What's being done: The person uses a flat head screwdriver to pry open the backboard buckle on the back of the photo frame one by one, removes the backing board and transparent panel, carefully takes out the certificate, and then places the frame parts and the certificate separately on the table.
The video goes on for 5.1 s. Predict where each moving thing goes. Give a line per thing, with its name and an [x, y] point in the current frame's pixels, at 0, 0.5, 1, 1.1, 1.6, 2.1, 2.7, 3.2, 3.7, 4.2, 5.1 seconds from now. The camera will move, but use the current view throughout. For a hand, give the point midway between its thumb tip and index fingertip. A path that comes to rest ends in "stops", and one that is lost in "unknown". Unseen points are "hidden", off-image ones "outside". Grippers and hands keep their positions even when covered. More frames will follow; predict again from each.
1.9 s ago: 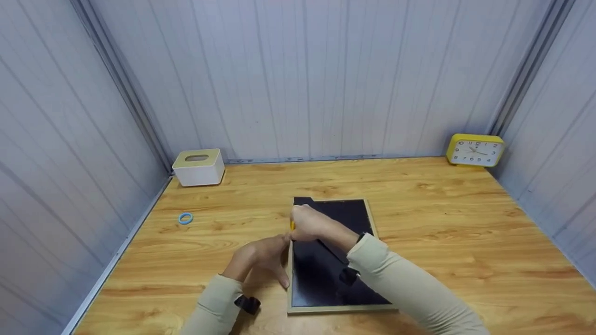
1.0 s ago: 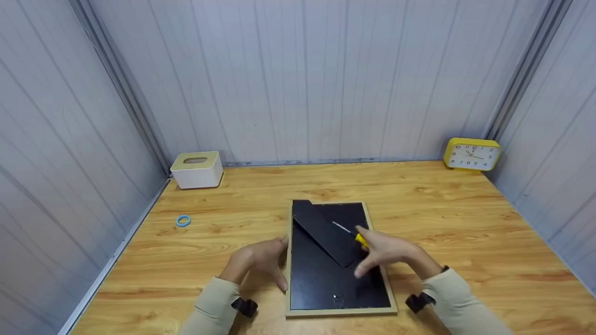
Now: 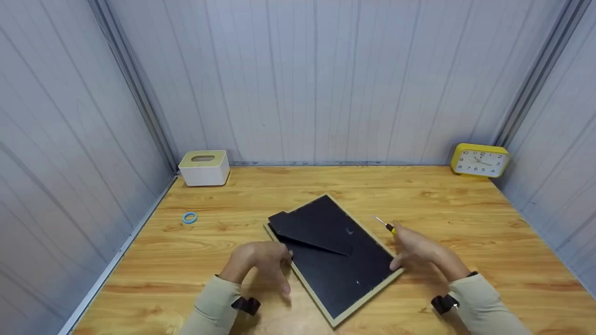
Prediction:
wooden photo frame with black backing: [332, 253] [334, 252] [333, 252] [334, 251] [334, 250] [333, 251] [338, 254] [338, 253] [344, 253] [347, 259] [347, 259]
yellow-handled screwdriver: [390, 228] [393, 249] [391, 246] [392, 240] [390, 246] [386, 245] [388, 240] [389, 240] [394, 239] [402, 240] [338, 230]
left hand: [288, 274] [274, 228] [276, 244] [274, 246] [272, 231] [273, 239] [280, 254] [274, 251] [277, 251] [284, 252] [285, 251]
right hand: [385, 243] [385, 260] [385, 255] [387, 247] [384, 252] [384, 257] [386, 249] [386, 249] [391, 248] [396, 244] [337, 231]

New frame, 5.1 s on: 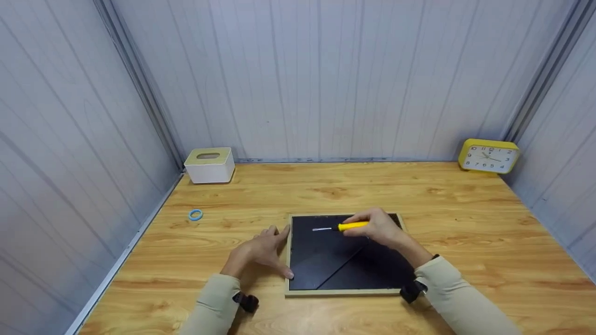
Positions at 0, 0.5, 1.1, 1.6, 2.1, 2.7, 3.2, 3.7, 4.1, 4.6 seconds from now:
yellow-handled screwdriver: [342, 227] [328, 238] [320, 240] [316, 241] [309, 236] [298, 231] [295, 229] [321, 242] [378, 246] [400, 240]
right hand: [341, 228] [326, 237] [318, 241] [315, 243] [303, 239] [292, 241] [290, 240] [323, 242] [379, 250] [405, 253]

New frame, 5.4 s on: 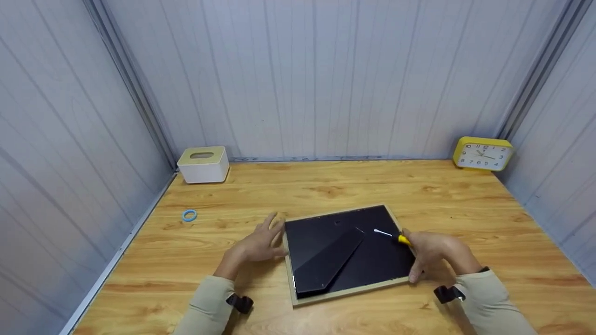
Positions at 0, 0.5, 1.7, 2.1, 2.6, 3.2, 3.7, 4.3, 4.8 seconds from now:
yellow-handled screwdriver: [399, 238] [408, 227] [395, 244] [390, 231] [380, 237] [377, 233] [375, 231] [375, 231] [371, 220]
left hand: [283, 234] [283, 243] [291, 239] [280, 268] [289, 252] [294, 265] [295, 268] [294, 263] [293, 262]
right hand: [401, 252] [407, 240] [393, 251] [388, 242] [379, 250] [376, 244] [374, 241] [374, 241] [368, 226]

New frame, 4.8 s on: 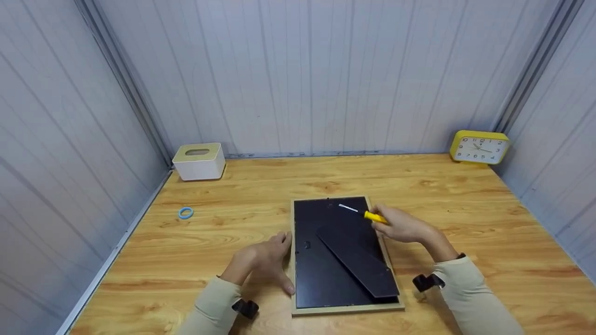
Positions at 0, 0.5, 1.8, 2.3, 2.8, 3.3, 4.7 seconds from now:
yellow-handled screwdriver: [368, 215] [329, 231] [328, 248] [326, 250] [324, 246] [326, 246] [309, 237]
right hand: [365, 221] [330, 234] [334, 251] [333, 252] [331, 250] [332, 250] [307, 239]

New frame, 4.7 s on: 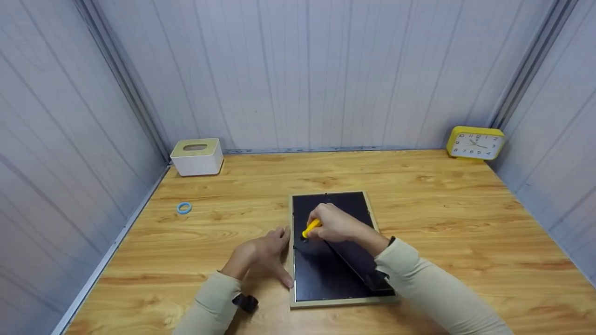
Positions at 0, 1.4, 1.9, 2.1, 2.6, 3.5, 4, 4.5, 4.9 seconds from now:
yellow-handled screwdriver: [307, 231] [322, 233] [321, 206] [318, 207] [320, 209] [318, 204] stops
right hand: [305, 233] [327, 233] [323, 207] [320, 207] [321, 210] [319, 204] [320, 208] [319, 208] [315, 205]

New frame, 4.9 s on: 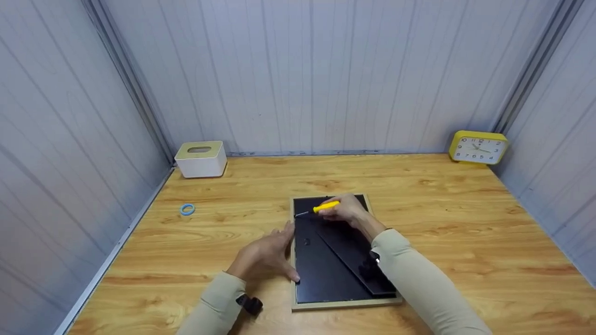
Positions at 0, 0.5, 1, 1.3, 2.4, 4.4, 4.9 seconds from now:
yellow-handled screwdriver: [318, 208] [309, 200] [294, 192] [298, 195] [333, 220] [435, 221] [435, 221]
right hand: [317, 208] [304, 202] [291, 201] [296, 202] [338, 224] [426, 210] [374, 220]

